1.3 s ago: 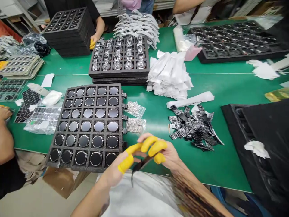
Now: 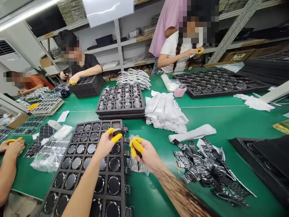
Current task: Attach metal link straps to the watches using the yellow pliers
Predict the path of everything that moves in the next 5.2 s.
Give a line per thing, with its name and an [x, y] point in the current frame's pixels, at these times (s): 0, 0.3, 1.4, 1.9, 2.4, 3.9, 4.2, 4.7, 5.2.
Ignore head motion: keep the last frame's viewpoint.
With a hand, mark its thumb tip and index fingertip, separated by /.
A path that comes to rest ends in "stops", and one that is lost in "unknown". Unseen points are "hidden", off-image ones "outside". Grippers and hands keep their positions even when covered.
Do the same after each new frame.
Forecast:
black metal link strap: [135, 151] [127, 153] [126, 150] [127, 154] [130, 155] [120, 154] [123, 154] hidden hidden
round black watch: [118, 133] [122, 142] [123, 145] [122, 146] [118, 146] [116, 143] [120, 145] [133, 152] [134, 155]
left hand: [121, 134]/[118, 132] [124, 145]/[127, 140] [119, 150]/[129, 139] [123, 149]/[128, 140] [123, 145]/[121, 142] [125, 143]/[126, 142] [130, 147]/[129, 141] [135, 155]/[138, 144] [135, 158]/[140, 146]
right hand: [133, 140]/[131, 147] [122, 147]/[124, 153] [122, 147]/[125, 154] [123, 142]/[125, 150] [126, 142]/[125, 147] [149, 160]/[149, 163] [151, 161]/[149, 162] [149, 155]/[146, 156] [145, 153]/[143, 155]

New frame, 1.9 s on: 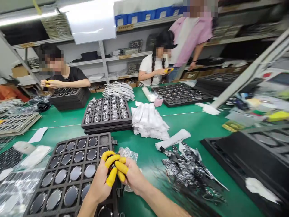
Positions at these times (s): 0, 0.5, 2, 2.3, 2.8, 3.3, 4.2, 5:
black metal link strap: [119, 173] [122, 175] [109, 177] [113, 176] hidden hidden [138, 180] [133, 184]
round black watch: [114, 165] [109, 166] [105, 164] [110, 164] [125, 169] [126, 173] [129, 180] [129, 178]
left hand: [114, 167]/[119, 156] [114, 163]/[112, 159] [117, 161]/[117, 159] [122, 164]/[120, 156] [128, 172]/[130, 159] [128, 176]/[132, 160] [134, 186]/[139, 173] [125, 176]/[138, 168]
right hand: [115, 160]/[117, 169] [118, 159]/[117, 165] [141, 175]/[142, 179] [144, 176]/[142, 177] [142, 170]/[139, 172] [138, 168]/[136, 170] [136, 178]/[134, 165] [137, 184]/[134, 190]

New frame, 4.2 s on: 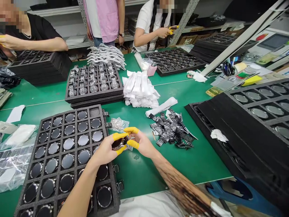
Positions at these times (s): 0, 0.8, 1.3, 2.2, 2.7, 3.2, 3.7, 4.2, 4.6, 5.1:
black metal link strap: [128, 142] [123, 146] [125, 145] [122, 136] [120, 132] [97, 112] stops
round black watch: [119, 143] [120, 142] [122, 141] [121, 142] [112, 134] [92, 114] [95, 113] stops
black metal link strap: hidden hidden hidden hidden hidden hidden hidden [160, 116] [136, 144] [124, 140]
left hand: [125, 147]/[129, 137] [116, 141]/[128, 133] [113, 144]/[129, 134] [124, 143]/[130, 136] [114, 137]/[113, 121] [84, 120]/[93, 113] [102, 126]/[104, 117] [126, 143]/[129, 135] [138, 149]/[144, 151] [127, 137]/[129, 143]
right hand: [126, 141]/[124, 131] [128, 146]/[124, 150] [123, 147]/[124, 153] [125, 139]/[126, 148] [121, 133]/[120, 127] [105, 112]/[98, 113] [150, 116]/[151, 115] [155, 117]/[163, 117] [138, 144]/[138, 141] [137, 141]/[136, 143]

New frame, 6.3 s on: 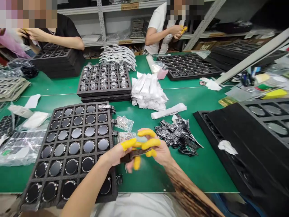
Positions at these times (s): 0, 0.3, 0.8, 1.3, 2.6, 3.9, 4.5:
black metal link strap: [135, 154] [143, 157] [148, 159] [130, 148] [111, 150] [128, 145] [127, 146]
round black watch: [103, 118] [104, 118] [103, 115] [124, 143] [99, 133] [127, 145] [125, 147]
left hand: [136, 141]/[149, 153] [105, 121]/[106, 120] [108, 117]/[106, 118] [118, 147]/[131, 137] [105, 131]/[105, 127] [122, 149]/[129, 135] [131, 151]/[135, 141]
right hand: [147, 153]/[144, 149] [157, 147]/[152, 146] [148, 140]/[144, 145] [124, 148]/[125, 155] [127, 160]/[126, 160] [136, 140]/[138, 140] [135, 144]/[136, 139]

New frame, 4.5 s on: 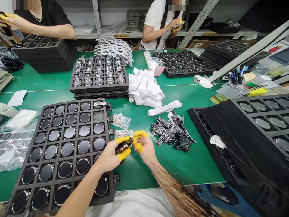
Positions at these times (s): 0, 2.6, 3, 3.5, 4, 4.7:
black metal link strap: [126, 146] [138, 164] [123, 141] [102, 116] stops
round black watch: [123, 146] [128, 148] [116, 141] [98, 117] stops
black metal link strap: hidden hidden hidden hidden [159, 124] [140, 146]
left hand: [129, 150]/[132, 140] [128, 149]/[133, 142] [117, 142]/[121, 135] [89, 121]/[98, 115] [120, 142]/[126, 131] [144, 162]/[145, 148]
right hand: [133, 143]/[134, 137] [130, 147]/[127, 147] [120, 146]/[116, 140] [108, 118]/[102, 113] [156, 120]/[158, 119] [145, 141]/[142, 140]

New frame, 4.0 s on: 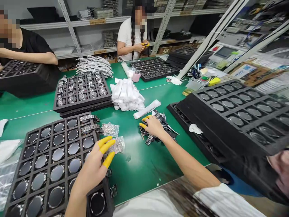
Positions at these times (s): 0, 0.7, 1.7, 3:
black metal link strap: [145, 126] [126, 152] [117, 150] [119, 157]
left hand: [108, 153]/[112, 141] [131, 167]/[132, 153] [118, 149]/[121, 152] [122, 152]/[125, 152]
right hand: [141, 123]/[143, 122] [126, 147]/[125, 146] [129, 147]/[131, 146] [124, 156]/[124, 148]

